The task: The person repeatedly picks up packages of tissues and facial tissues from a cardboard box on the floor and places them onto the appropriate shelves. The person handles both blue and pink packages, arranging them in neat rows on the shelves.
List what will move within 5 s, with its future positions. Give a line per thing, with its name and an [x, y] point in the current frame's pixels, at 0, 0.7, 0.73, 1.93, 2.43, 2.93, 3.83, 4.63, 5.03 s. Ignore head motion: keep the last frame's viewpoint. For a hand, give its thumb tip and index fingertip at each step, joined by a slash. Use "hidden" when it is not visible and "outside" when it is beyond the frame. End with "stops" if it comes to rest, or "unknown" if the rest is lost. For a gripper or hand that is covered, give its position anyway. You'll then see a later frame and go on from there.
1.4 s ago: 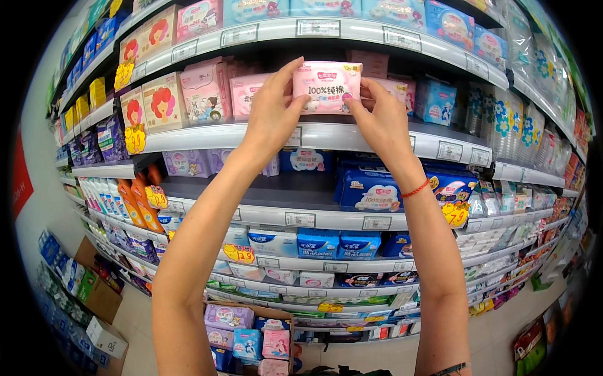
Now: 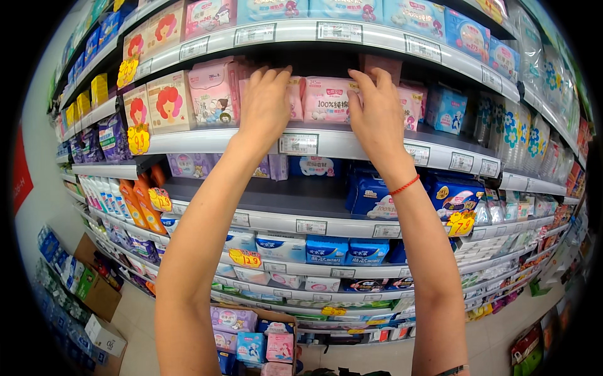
left hand: [285, 85]/[290, 69] [294, 96]/[287, 75] [295, 96]/[286, 75] [322, 114]/[328, 103] [319, 158]/[326, 142] [291, 253]/[298, 236] [270, 350]/[274, 341] [274, 371]/[267, 369] [272, 371]/[267, 369]
right hand: [356, 92]/[354, 74] [343, 99]/[341, 83] [344, 100]/[341, 84] [342, 111]/[341, 96] [332, 156]/[330, 138] [301, 251]/[295, 232] [275, 350]/[273, 338] [289, 374]/[291, 368] [290, 373]/[293, 367]

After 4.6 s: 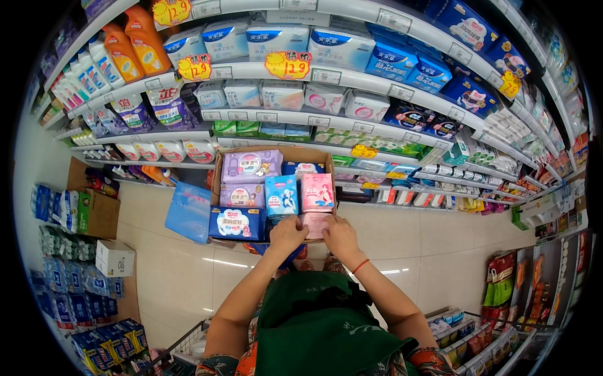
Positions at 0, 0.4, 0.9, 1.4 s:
pale pink tissue pack: [317, 226] [316, 225] [305, 225] [303, 216]
left hand: [308, 228]/[298, 228] [305, 229]/[298, 228] [293, 227]/[286, 226] [297, 220]/[283, 217]
right hand: [325, 231]/[327, 222] [327, 229]/[329, 220] [315, 232]/[321, 215] [307, 231]/[302, 216]

